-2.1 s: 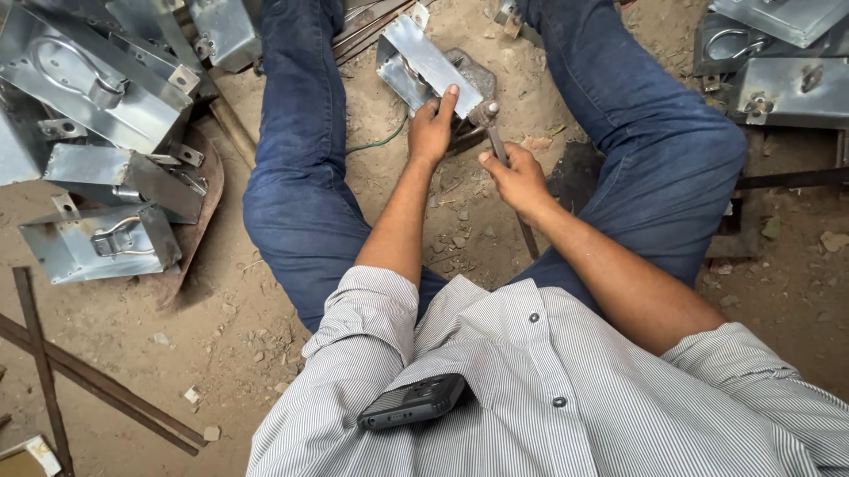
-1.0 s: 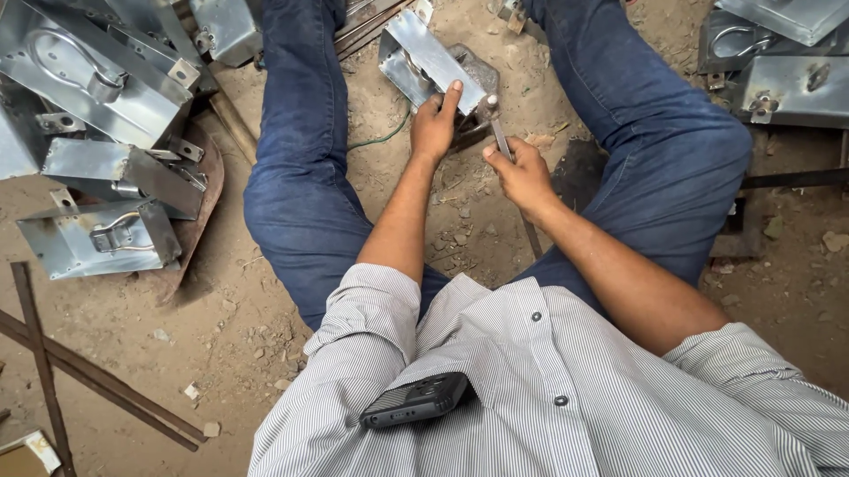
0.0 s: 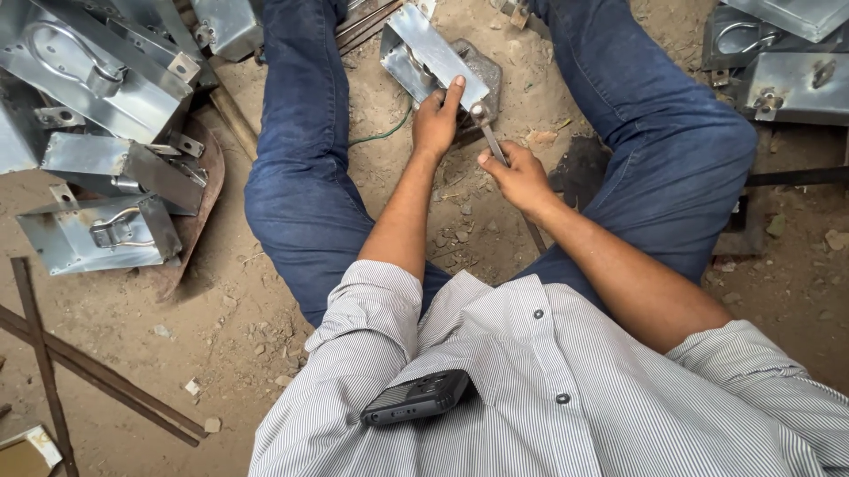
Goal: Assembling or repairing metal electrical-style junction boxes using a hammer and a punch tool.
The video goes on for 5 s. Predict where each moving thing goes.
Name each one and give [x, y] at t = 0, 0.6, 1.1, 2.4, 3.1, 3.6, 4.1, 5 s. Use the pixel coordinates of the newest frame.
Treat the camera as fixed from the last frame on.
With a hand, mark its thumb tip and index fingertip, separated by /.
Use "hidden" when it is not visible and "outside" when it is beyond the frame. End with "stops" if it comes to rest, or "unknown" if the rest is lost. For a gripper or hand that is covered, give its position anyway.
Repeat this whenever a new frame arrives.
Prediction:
ball-peen hammer: [504, 164] [507, 161] [507, 159] [501, 168] [510, 165] [509, 161] [503, 162] [513, 140]
right hand: [481, 157]/[484, 160] [483, 152]/[487, 156] [482, 154]/[487, 157] [477, 166]/[484, 164] [498, 140]/[495, 165] [498, 137]/[493, 163] [482, 150]/[488, 161] [516, 137]/[507, 167]

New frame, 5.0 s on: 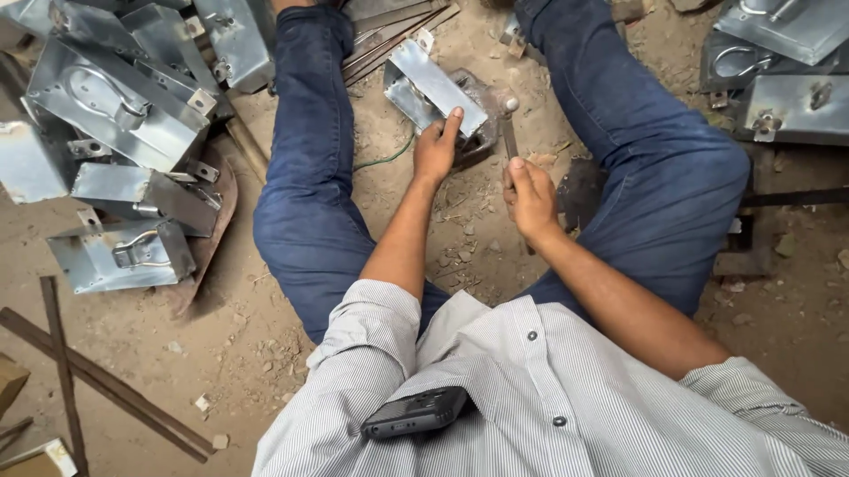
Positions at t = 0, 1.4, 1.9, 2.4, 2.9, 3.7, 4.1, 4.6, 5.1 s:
galvanized metal box: [432, 90] [423, 119] [428, 120] [442, 121] [444, 120] [443, 125] [440, 125] [448, 131] [457, 153]
ball-peen hammer: [515, 162] [534, 182] [550, 143] [525, 161] [523, 169] [532, 180] [518, 192] [516, 187] [517, 206]
left hand: [458, 110]/[458, 128] [451, 143]/[444, 134] [460, 135]/[450, 125] [474, 138]/[468, 130] [477, 141]/[469, 131] [430, 132]/[415, 155] [422, 99]/[383, 118] [392, 107]/[392, 114] [415, 141]/[424, 140]
right hand: [518, 159]/[510, 187] [523, 159]/[526, 177] [561, 134]/[543, 169] [532, 142]/[518, 182] [526, 153]/[515, 189] [533, 152]/[524, 181] [508, 165]/[510, 190] [504, 164]/[513, 185] [506, 168]/[514, 183]

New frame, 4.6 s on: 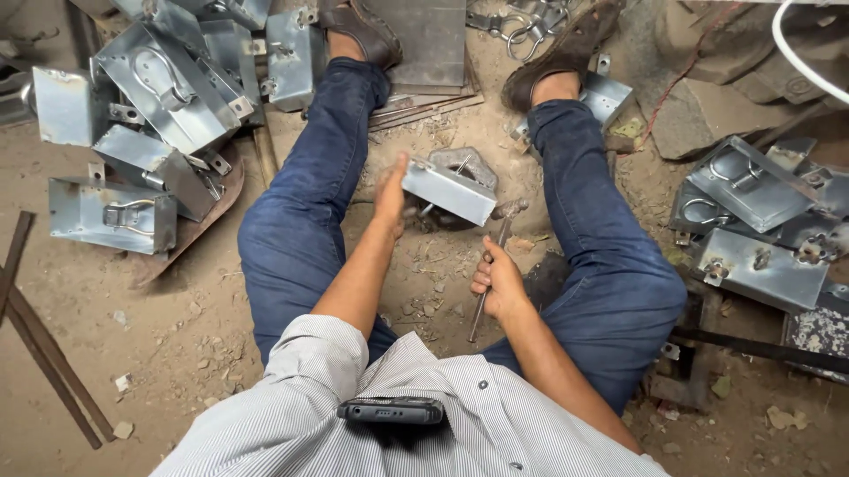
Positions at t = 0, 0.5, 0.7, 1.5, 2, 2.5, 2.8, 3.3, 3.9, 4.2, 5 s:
galvanized metal box: [448, 193] [452, 214] [449, 217] [448, 183] [449, 176] [447, 178] [448, 180] [447, 177] [449, 179] [446, 180] [439, 187]
ball-peen hammer: [492, 260] [489, 276] [489, 262] [507, 241] [510, 237] [492, 253] [500, 250] [495, 245] [514, 227] [504, 238] [491, 243]
left hand: [407, 159]/[405, 164] [419, 192]/[426, 194] [424, 186]/[430, 191] [422, 198]/[414, 163] [449, 209]/[445, 155] [463, 207]/[465, 165] [464, 208]/[465, 167] [463, 205]/[465, 165] [464, 208]/[465, 168] [464, 206]/[463, 166] [460, 209]/[452, 170]
right hand: [488, 236]/[490, 257] [489, 240]/[492, 256] [484, 239]/[486, 253] [519, 228]/[498, 243] [518, 224]/[497, 243] [502, 227]/[488, 251] [506, 227]/[490, 248] [504, 223]/[488, 238] [530, 216]/[503, 232] [510, 223]/[495, 240] [482, 223]/[484, 235]

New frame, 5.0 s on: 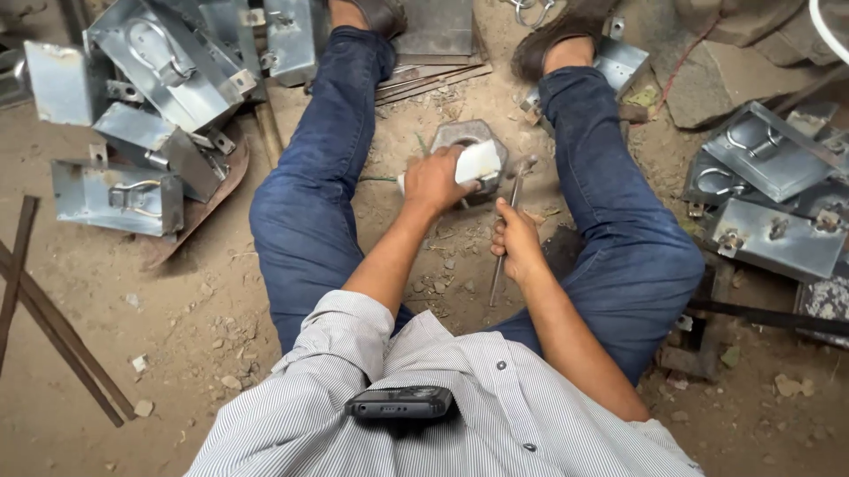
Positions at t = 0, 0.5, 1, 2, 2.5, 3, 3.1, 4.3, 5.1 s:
galvanized metal box: [454, 167] [444, 168] [455, 155] [456, 157] [452, 158] [451, 155] [453, 155] [427, 99] [424, 145]
ball-peen hammer: [508, 223] [502, 231] [523, 208] [505, 239] [506, 238] [515, 234] [518, 224] [475, 208] [494, 193]
left hand: [476, 189]/[466, 148] [453, 165]/[434, 147] [454, 152]/[439, 140] [458, 156]/[436, 140] [456, 155]/[443, 142] [454, 153]/[445, 144] [457, 154]/[448, 144] [425, 107]/[424, 95] [425, 112]/[429, 138]
right hand: [498, 202]/[501, 215] [493, 204]/[493, 217] [531, 194]/[511, 217] [509, 205]/[498, 229] [511, 205]/[495, 216] [522, 203]/[507, 205] [529, 196]/[505, 199] [479, 217]/[478, 206] [517, 201]/[496, 210]

